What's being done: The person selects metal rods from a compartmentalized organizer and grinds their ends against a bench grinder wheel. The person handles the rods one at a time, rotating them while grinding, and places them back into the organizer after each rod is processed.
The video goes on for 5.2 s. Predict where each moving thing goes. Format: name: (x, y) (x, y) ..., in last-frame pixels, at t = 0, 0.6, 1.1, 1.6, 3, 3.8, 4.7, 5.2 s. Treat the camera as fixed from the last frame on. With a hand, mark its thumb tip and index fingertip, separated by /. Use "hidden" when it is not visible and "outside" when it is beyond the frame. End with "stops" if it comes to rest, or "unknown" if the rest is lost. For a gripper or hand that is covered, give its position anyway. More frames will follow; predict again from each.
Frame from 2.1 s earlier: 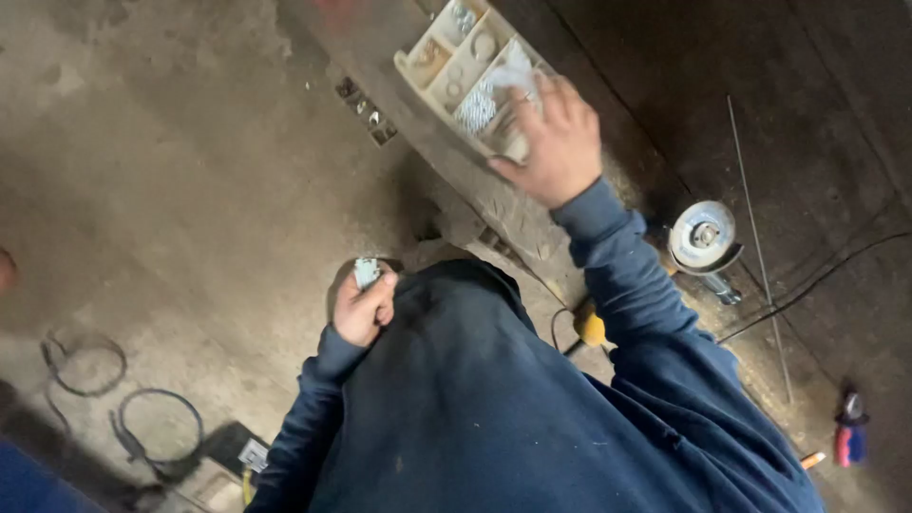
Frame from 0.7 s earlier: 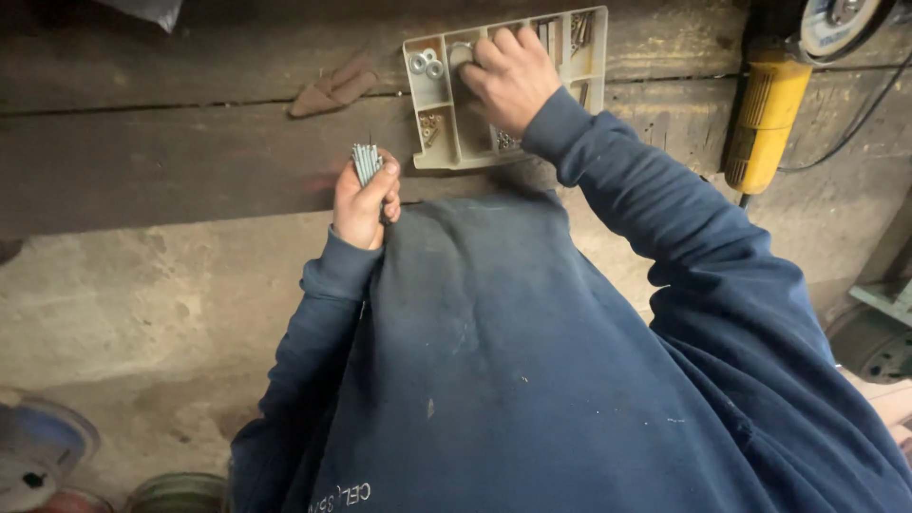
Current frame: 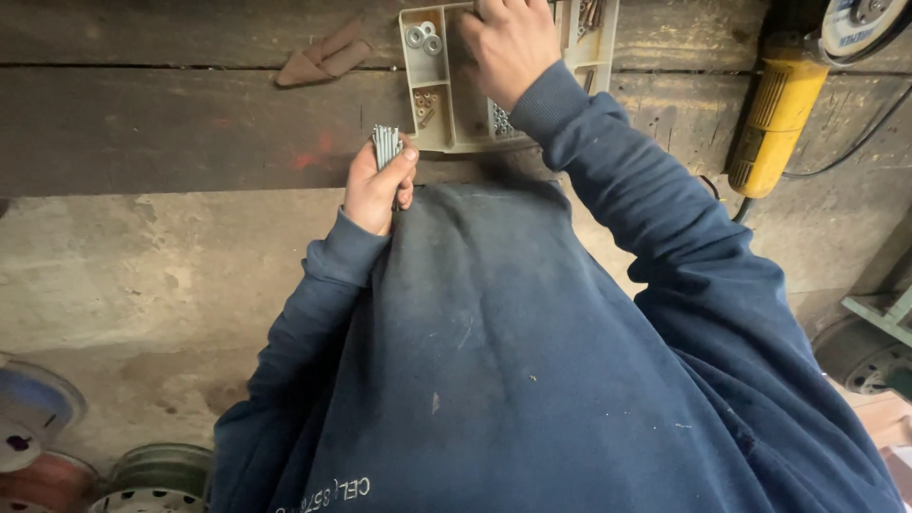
bundle of silver metal rods: (386, 148) (385, 150) (386, 156) (389, 154) (388, 151) (395, 157) (395, 158) (392, 168)
right hand: (464, 67)/(469, 25) (465, 69)/(464, 22) (464, 71)/(467, 24) (463, 78)/(474, 50) (480, 48)/(479, 36) (473, 83)/(486, 59) (474, 94)/(474, 82) unknown

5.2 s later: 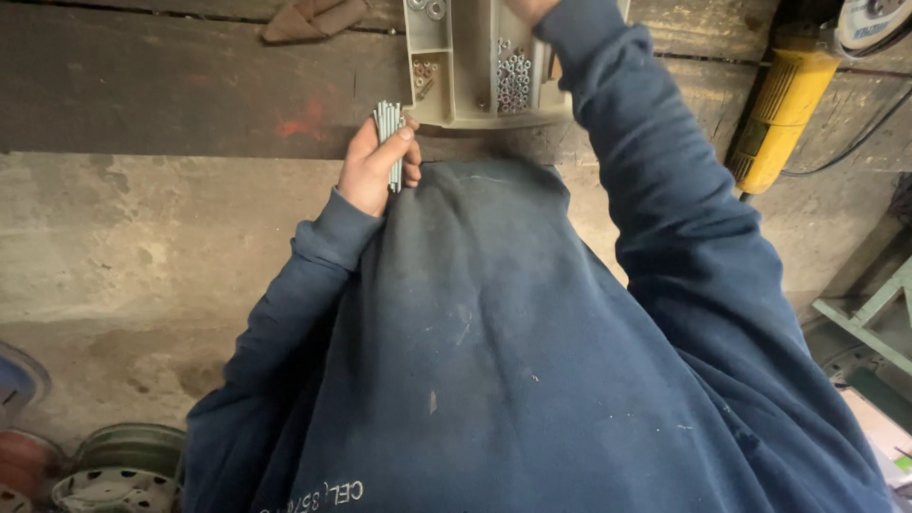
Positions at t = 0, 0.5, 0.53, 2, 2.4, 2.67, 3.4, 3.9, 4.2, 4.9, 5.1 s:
bundle of silver metal rods: (389, 138) (381, 137) (381, 136) (437, 145) (435, 136) (430, 109) (411, 112) (433, 104) (436, 114) (449, 104) (445, 72)
short dark metal pin: (595, 66) (595, 66) (595, 66) (595, 66) (595, 66) (595, 66) (595, 66) (595, 66) (596, 61) (598, 47) (599, 42)
left hand: (404, 131)/(411, 127) (392, 134)/(401, 120) (393, 131)/(402, 117) (454, 145)/(455, 132) (450, 144)/(450, 115) (449, 109)/(444, 84) (422, 118)/(425, 87) (443, 101)/(450, 80) (454, 113)/(450, 93) (467, 111)/(464, 84) (466, 86)/(459, 57)

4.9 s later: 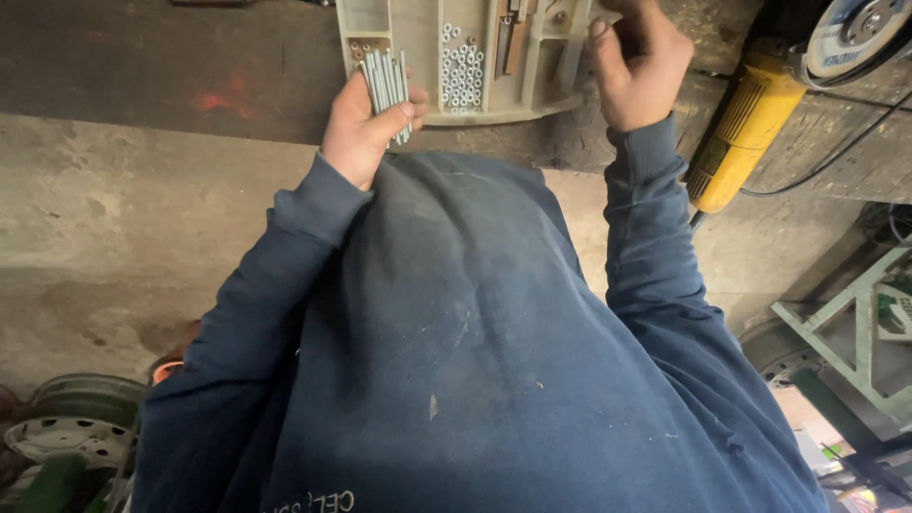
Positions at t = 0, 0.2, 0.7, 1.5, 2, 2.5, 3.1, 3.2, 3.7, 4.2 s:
beige plastic compartment organizer: (463, 50) (463, 50) (463, 50) (463, 50) (463, 50) (463, 50) (466, 32) (468, 30) (255, 83) outside
bundle of silver metal rods: (388, 93) (382, 57) (406, 40) (407, 35) (430, 62) (374, 82) (320, 95) (300, 117) (198, 208) (15, 316)
short dark metal pin: (554, 45) (554, 41) (548, 65) (548, 65) (548, 65) hidden hidden hidden hidden hidden
left hand: (406, 103)/(405, 71) (405, 75)/(399, 40) (417, 84)/(426, 32) (420, 83)/(412, 28) (430, 89)/(427, 2) (383, 97)/(389, 25) (351, 105)/(343, 68) (326, 116)/(319, 91) (216, 206)/(217, 199) (14, 310)/(14, 299)
right hand: (601, 23)/(608, 9) (558, 49)/(562, 30) (391, 56)/outside (413, 41)/(414, 9) (444, 75)/(455, 22) (509, 33)/(516, 1) (575, 51)/outside (573, 48)/outside (367, 91)/(358, 28) outside

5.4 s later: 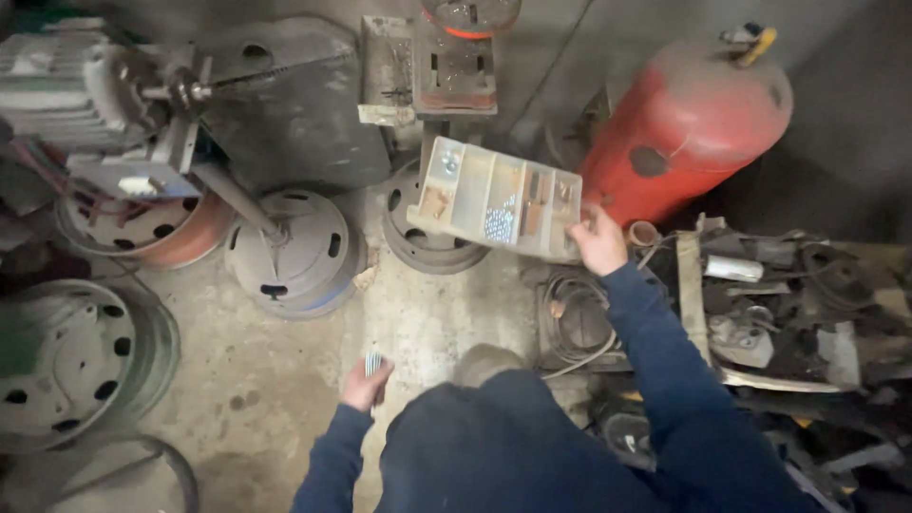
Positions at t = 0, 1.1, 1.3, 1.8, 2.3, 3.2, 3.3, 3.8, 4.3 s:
beige plastic compartment organizer: (499, 201) (466, 88) (452, 77) (452, 77) (452, 77) (452, 77) (452, 77) (456, 82) (438, 72)
bundle of silver metal rods: (373, 363) (353, 149) (363, 138) (381, 107) (393, 153) (461, 96) (460, 93) (454, 73) (454, 73)
left hand: (389, 368)/(385, 376) (357, 141)/(361, 136) (367, 129)/(374, 125) (378, 111)/(390, 109) (402, 167)/(412, 159) (463, 71)/(463, 66) (470, 66)/(468, 58) (454, 65)/(456, 61) (404, 121)/(401, 119)
right hand: (571, 230)/(574, 212) (524, 70)/(526, 59) (482, 81)/(487, 81) (363, 105)/(386, 74) (380, 131)/(378, 92) (485, 63)/(499, 49) (485, 59)/(496, 50) (495, 56)/(507, 53) (461, 74)/(454, 62)

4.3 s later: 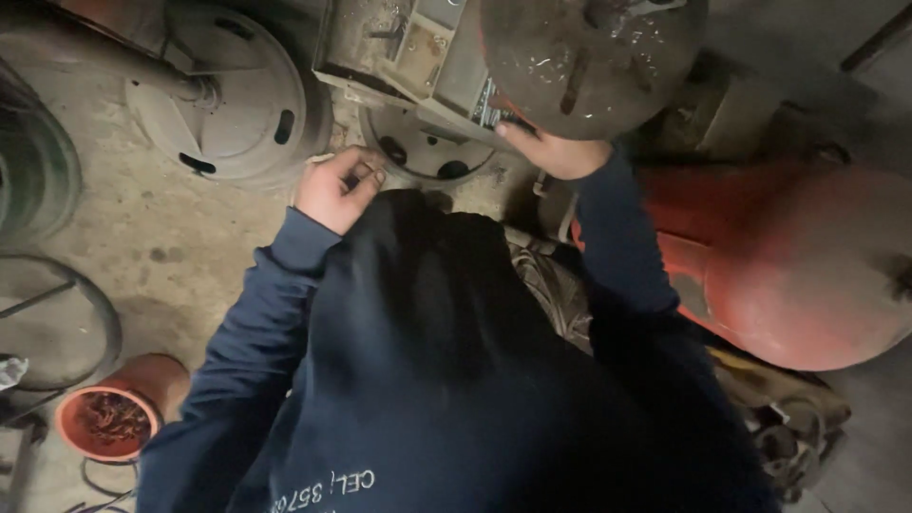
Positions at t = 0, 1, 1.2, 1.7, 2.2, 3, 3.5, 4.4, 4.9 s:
beige plastic compartment organizer: (473, 71) (492, 89) (498, 97) (484, 98) (473, 70) (473, 70) (473, 70) hidden hidden
single silver metal rod: hidden hidden hidden hidden hidden (246, 188) (34, 189) outside outside
left hand: (379, 178)/(377, 166) (336, 195)/(338, 179) (341, 197)/(341, 178) (334, 189)/(338, 169) (330, 189)/(332, 170) (225, 210)/(249, 207) outside outside outside
right hand: (503, 133)/(502, 96) (499, 108)/(530, 81) (523, 97)/(541, 95) (510, 101)/(523, 87) (530, 91)/(533, 81) (241, 186)/(251, 176) (30, 192)/(39, 187) outside outside

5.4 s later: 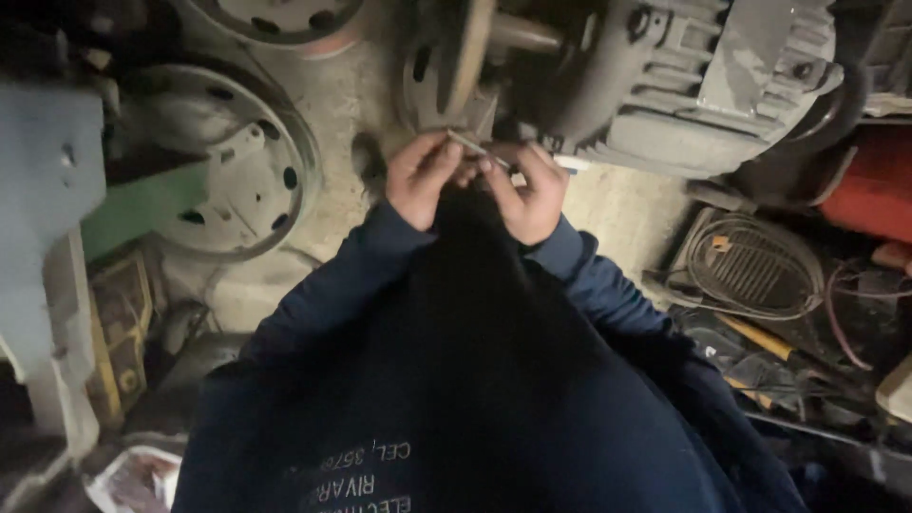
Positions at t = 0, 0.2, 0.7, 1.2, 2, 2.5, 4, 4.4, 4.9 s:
single silver metal rod: (477, 148) (472, 149) (471, 140) (471, 141) (470, 141) (447, 149) (455, 146) (468, 141) (466, 140)
left hand: (453, 143)/(466, 136) (452, 145)/(466, 140) (453, 135)/(467, 133) (453, 134)/(464, 132) (452, 134)/(459, 135) (440, 147)/(447, 141) (445, 146)/(456, 142) stops
right hand: (488, 160)/(491, 151) (483, 161)/(487, 148) (483, 150)/(486, 141) (482, 151)/(486, 148) (489, 141)/(474, 166) (458, 162)/(448, 191) (460, 164)/(468, 156) (472, 150)/(480, 143) (472, 145)/(473, 147)

